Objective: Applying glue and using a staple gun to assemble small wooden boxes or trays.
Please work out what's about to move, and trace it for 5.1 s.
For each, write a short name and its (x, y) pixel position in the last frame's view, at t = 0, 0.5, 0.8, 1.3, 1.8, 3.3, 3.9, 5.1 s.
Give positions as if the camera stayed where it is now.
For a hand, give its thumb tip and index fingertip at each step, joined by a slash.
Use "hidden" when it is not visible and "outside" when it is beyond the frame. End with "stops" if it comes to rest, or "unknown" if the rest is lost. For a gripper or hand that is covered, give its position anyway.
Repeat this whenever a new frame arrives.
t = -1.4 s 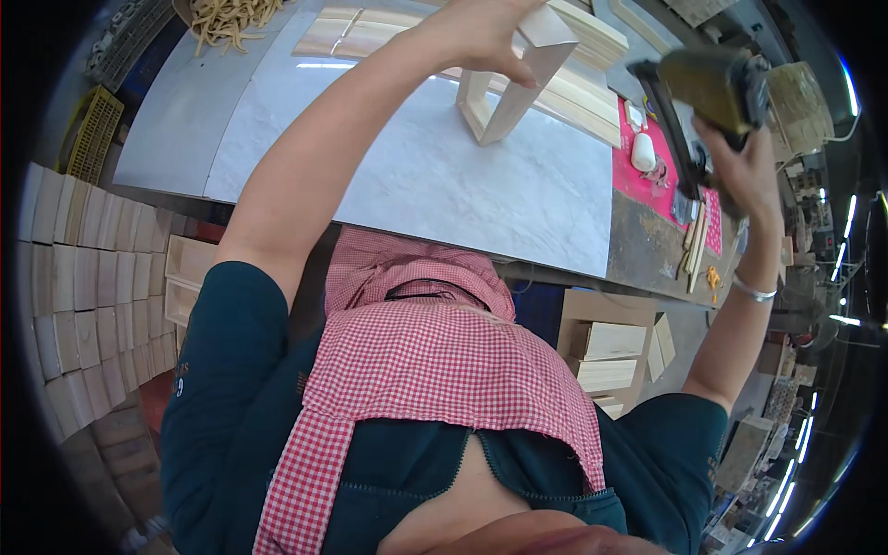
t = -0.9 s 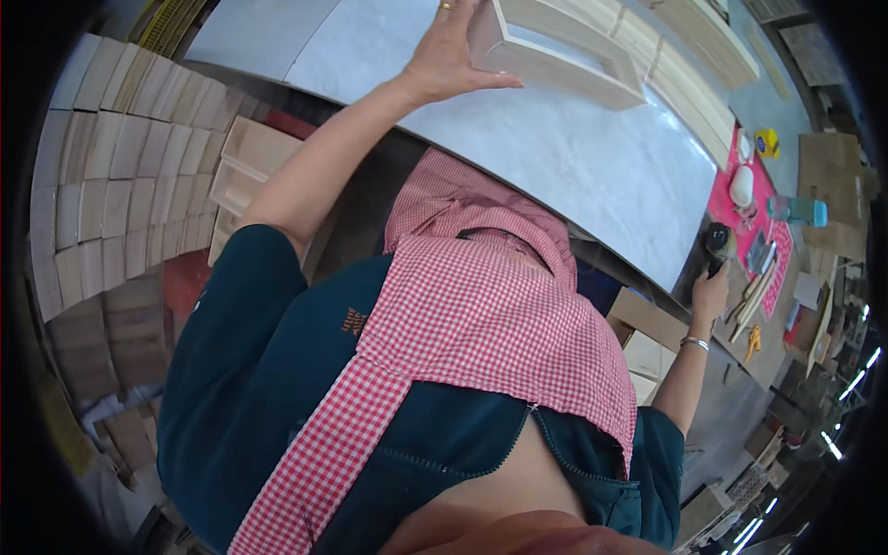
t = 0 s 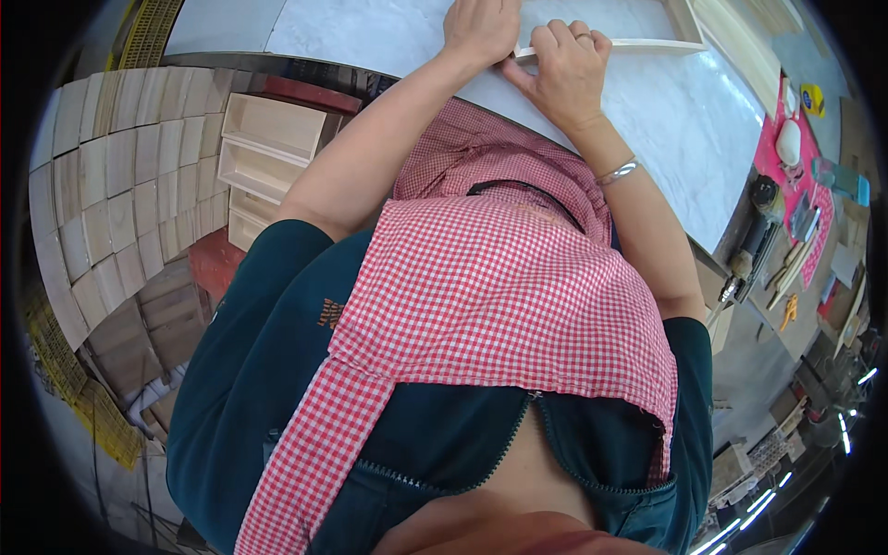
rectangular wooden box frame: (608, 25) (606, 19) (584, 30) (566, 24) (603, 40) (604, 41) (600, 48) (607, 53)
white glue bottle with red nozzle: (788, 142) (788, 142) (788, 142) (786, 132) (833, 187) (597, 39) outside (758, 133)
left hand: (510, 9)/(501, 2) (509, 0)/outside outside (532, 46)/(541, 16) outside/(566, 0) (601, 131)/(612, 93) (599, 131)/(612, 94) (590, 127)/(608, 92)
right hand: (504, 52)/(537, 46) (501, 56)/(539, 48) (559, 60)/(598, 22) (772, 123)/(787, 141) (828, 178)/(825, 196) (595, 43)/(638, 22) outside (762, 127)/(780, 144)

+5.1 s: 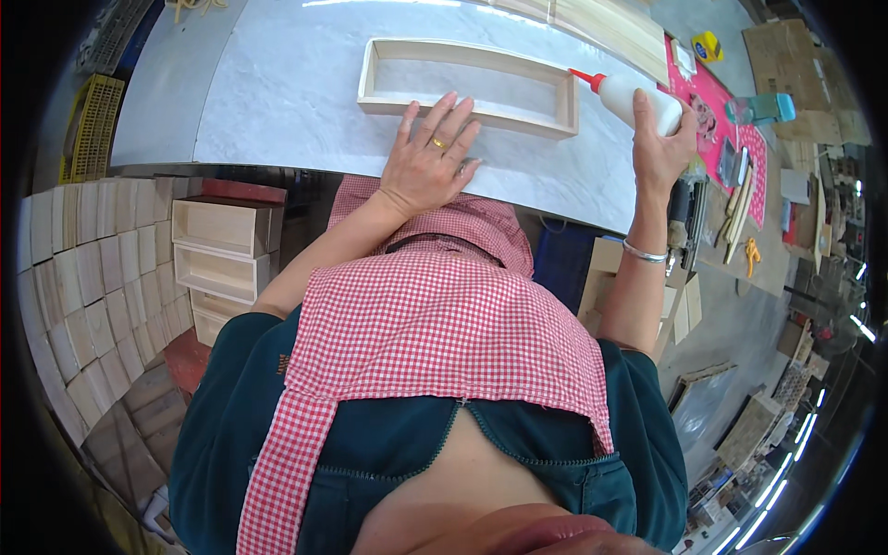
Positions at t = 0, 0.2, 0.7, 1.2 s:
white glue bottle with red nozzle: (635, 101) (641, 109) (646, 158) (468, 98)
right hand: (638, 93)/(666, 101) (644, 100)/(671, 108) (653, 149)/(674, 150) (467, 94)/(504, 74)

